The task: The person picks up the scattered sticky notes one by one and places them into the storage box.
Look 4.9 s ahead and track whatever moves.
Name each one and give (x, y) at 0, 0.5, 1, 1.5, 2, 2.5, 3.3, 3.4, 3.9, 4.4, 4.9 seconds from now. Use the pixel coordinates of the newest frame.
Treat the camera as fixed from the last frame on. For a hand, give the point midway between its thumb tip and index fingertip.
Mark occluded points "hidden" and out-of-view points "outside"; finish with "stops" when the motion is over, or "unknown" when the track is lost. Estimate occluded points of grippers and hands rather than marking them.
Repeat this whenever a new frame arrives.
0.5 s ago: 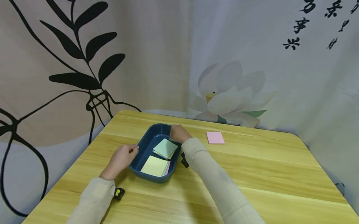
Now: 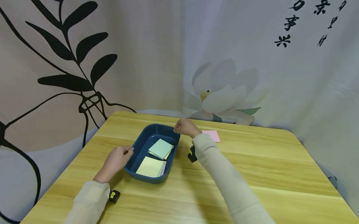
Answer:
pink sticky note pad: (211, 136) (211, 136) (211, 136) (211, 136) (211, 136) (214, 136) (213, 135) (213, 135) (213, 135) (211, 129) (203, 123)
right hand: (171, 131) (195, 129) (212, 134) (214, 137) (210, 138) (210, 137) (213, 136) (215, 136) (216, 136) (213, 127) (203, 121)

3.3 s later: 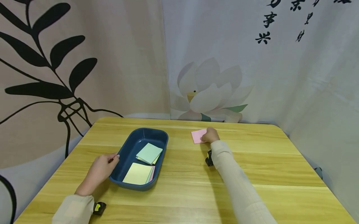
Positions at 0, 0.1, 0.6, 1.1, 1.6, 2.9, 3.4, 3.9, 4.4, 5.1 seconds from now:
pink sticky note pad: (200, 136) (200, 136) (200, 136) (196, 130) (187, 125) (148, 137) (147, 144) (145, 149) stops
right hand: (201, 136) (203, 135) (204, 136) (200, 127) (190, 122) (152, 131) (149, 137) (149, 140) stops

